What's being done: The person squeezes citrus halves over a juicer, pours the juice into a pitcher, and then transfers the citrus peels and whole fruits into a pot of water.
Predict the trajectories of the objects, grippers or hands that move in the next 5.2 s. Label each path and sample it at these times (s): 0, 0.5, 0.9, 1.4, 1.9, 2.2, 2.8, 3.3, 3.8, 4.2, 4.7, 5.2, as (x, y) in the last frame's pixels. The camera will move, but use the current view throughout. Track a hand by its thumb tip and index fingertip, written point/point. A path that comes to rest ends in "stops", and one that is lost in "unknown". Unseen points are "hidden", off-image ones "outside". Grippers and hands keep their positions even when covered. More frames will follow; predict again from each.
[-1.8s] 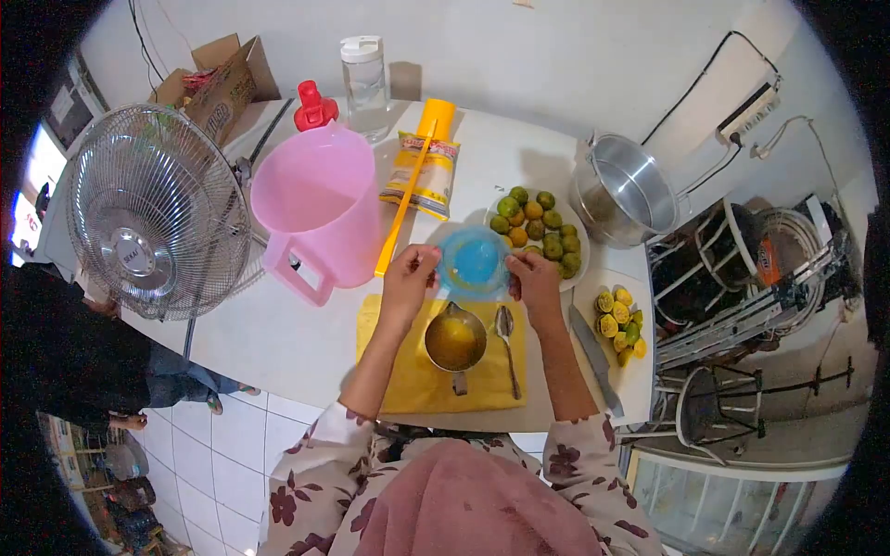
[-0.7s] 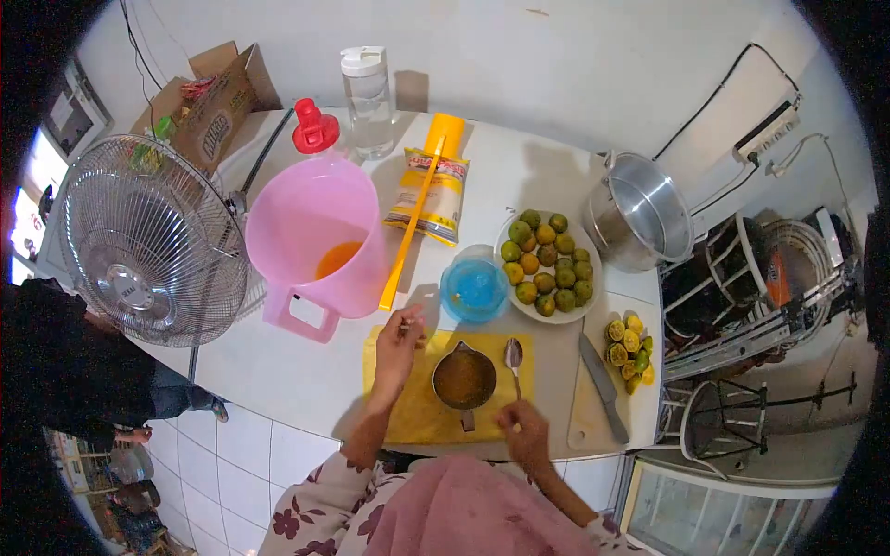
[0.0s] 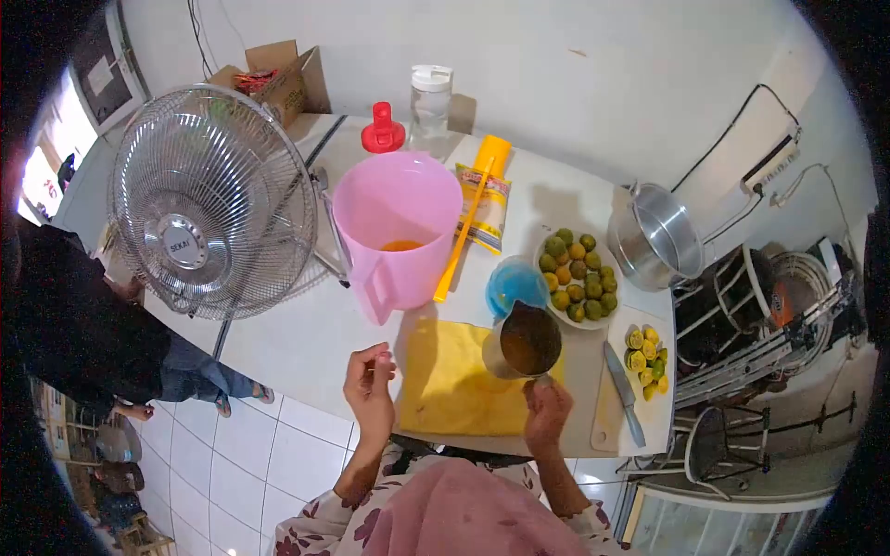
small steel jug: (526, 342) (481, 195) (410, 169) (402, 159) (393, 178) (390, 197) (383, 192) (382, 191) (376, 188) (374, 186) (389, 167) (395, 176)
left hand: (385, 355)/(386, 347) (353, 312)/(346, 302) (342, 272)/(361, 280) (353, 282)/(388, 293) (354, 275)/(389, 293) (353, 279)/(389, 291) (365, 289)/(385, 301) (355, 294)/(379, 302) (353, 294)/(381, 303) (353, 293)/(383, 301) stops
right hand: (541, 383)/(537, 396) (550, 207)/(547, 215) (459, 148)/(474, 163) (444, 133)/(461, 146) (435, 157)/(465, 161) (427, 173)/(454, 170) (407, 174)/(437, 166) (396, 176)/(427, 166) (390, 176)/(418, 170) (388, 184)/(412, 180) (397, 210)/(408, 201) (426, 234)/(429, 222)

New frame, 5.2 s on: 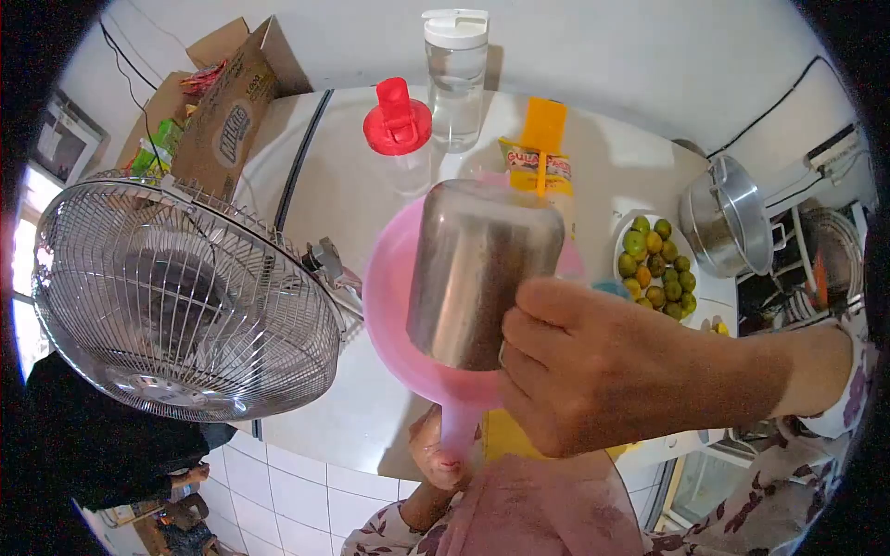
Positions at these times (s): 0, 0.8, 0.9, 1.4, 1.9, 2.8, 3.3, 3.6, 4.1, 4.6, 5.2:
small steel jug: (480, 274) (586, 271) (603, 275) (678, 287) (802, 304) (634, 162) (615, 414) (583, 451) stops
metal spoon: (631, 395) (631, 395) (631, 395) (631, 395) (631, 395) (631, 395) (631, 395) (631, 395) (626, 383) (676, 390) (682, 390)
left hand: (434, 448)/(466, 397) (431, 451)/(464, 392) (436, 451)/(467, 399) (428, 445)/(466, 412) (424, 486)/(415, 428) (525, 439)/(508, 432) (576, 436)/(572, 406) (577, 453)/(580, 433) (528, 397)/(528, 387) (541, 406)/(538, 394) (533, 423)/(530, 411)
right hand: (556, 388)/(565, 376) (646, 355)/(683, 348) (677, 343)/(707, 337) (739, 307)/(731, 336) (811, 330)/(799, 359) (643, 186)/(633, 198) (653, 410)/(655, 423) (602, 439)/(600, 448) (630, 402)/(635, 398) (680, 415)/(681, 415) (698, 398)/(703, 393)

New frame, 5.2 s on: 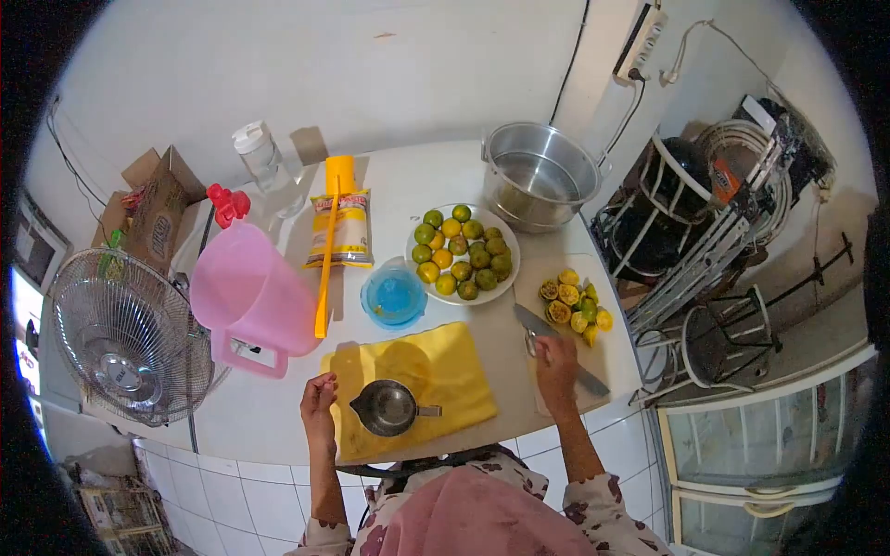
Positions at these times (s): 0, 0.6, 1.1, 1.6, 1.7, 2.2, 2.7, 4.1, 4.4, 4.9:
green citrus half: hidden (499, 261) (533, 232) (600, 203) (609, 182) (527, 156) (499, 167) (498, 182) stops
left hand: (328, 382)/(331, 376) (320, 369)/(323, 365) (322, 359)/(323, 353) (324, 404)/(326, 393) (366, 395)/(369, 385) (473, 284)/(471, 286) (479, 263)/(478, 265) (468, 274)/(467, 274) (469, 262)/(464, 254) (469, 248)/(462, 230)
right hand: (540, 346)/(546, 340) (498, 272)/(499, 252) (541, 230)/(533, 222) (609, 194)/(592, 192) (616, 176)/(598, 174) (528, 166)/(518, 153) (510, 182)/(503, 178) (502, 247)/(484, 235) (495, 242)/(482, 226) (492, 245)/(487, 228)

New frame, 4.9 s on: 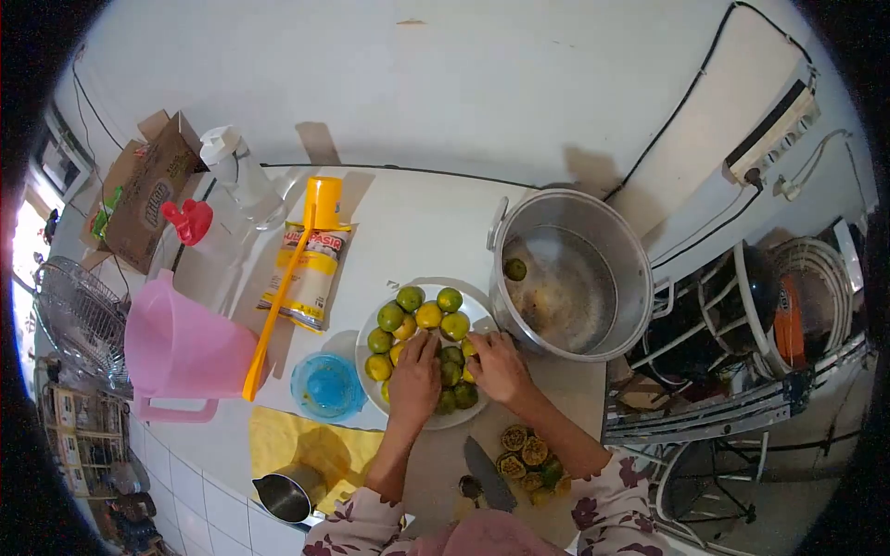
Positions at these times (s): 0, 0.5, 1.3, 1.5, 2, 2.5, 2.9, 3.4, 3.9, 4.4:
yellow citrus half: hidden hidden hidden hidden hidden (481, 376) (467, 362) (468, 370) (469, 376) (470, 382)
yellow-green citrus half: hidden hidden hidden (469, 356) (466, 344) (488, 355) (448, 336) stops
left hand: (434, 359)/(434, 334) (456, 342)/(458, 318) (447, 352)/(449, 329) (448, 351)/(448, 327) (434, 325)/(432, 300) (422, 325)/(420, 302) (408, 325)/(410, 301) (394, 347)/(394, 319) (390, 356)/(389, 333) (389, 356)/(390, 334)
right hand: (469, 360)/(472, 334) (465, 350)/(469, 320) (474, 334)/(470, 312) (476, 343)/(472, 321) (468, 367)/(468, 343) (491, 372)/(481, 341) (468, 374)/(465, 349) (452, 388)/(446, 367) (445, 376)/(451, 360) (477, 340)/(481, 330)

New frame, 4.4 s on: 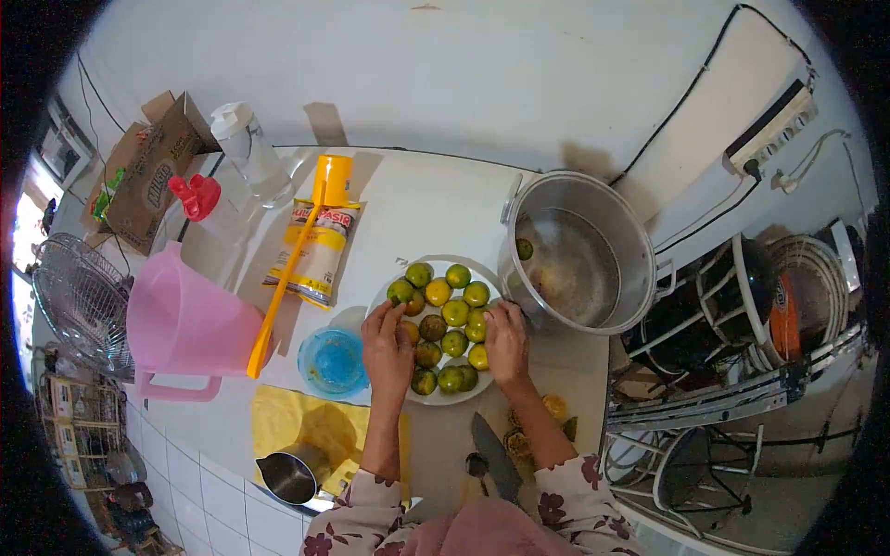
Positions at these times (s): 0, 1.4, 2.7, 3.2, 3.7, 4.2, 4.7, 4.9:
green citrus half: (419, 274) (419, 274) (399, 292) (449, 318) (401, 286) stops
left hand: (400, 330)/(401, 307) (449, 373)/(446, 352) (406, 379)/(405, 355) (401, 379)/(404, 359) (413, 354)/(411, 335) (401, 315)/(390, 285) (399, 296)/(388, 275) (398, 299)/(392, 279)
right hand: (486, 316)/(491, 306) (464, 394)/(465, 373) (397, 296)/(395, 279) (445, 333)/(444, 304) (404, 299)/(398, 273) (439, 285)/(429, 262) (447, 276)/(443, 258) (450, 277)/(441, 260)

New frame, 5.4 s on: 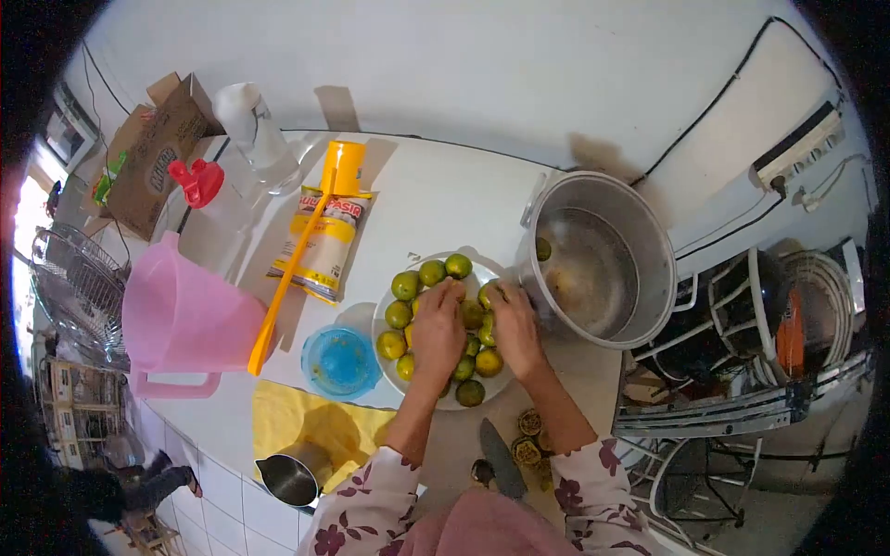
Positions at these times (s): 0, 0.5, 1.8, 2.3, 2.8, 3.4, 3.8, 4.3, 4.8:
green citrus half: (542, 249) (542, 249) (547, 238) (595, 257) (488, 338) stops
yellow citrus half: (488, 363) (488, 363) (488, 363) hidden hidden (484, 365) (509, 352) stops
dark green citrus half: (470, 393) (470, 393) hidden hidden hidden (472, 392) (493, 376) (481, 381) (469, 387)
left hand: (451, 307)/(456, 285) (465, 313)/(477, 290) (487, 393)/(495, 374) (501, 364)/(500, 334) (486, 374)/(487, 347) (469, 413)/(472, 396) (479, 397)/(487, 377) (458, 385)/(458, 362) (456, 398)/(451, 385)
right hand: (500, 313)/(491, 290) (497, 332)/(494, 310) (547, 258)/(547, 258) (591, 276)/(592, 246) (513, 349)/(511, 328) (489, 380)/(486, 368) (515, 360)/(513, 349) (500, 377)/(495, 367) (501, 384)/(496, 371)

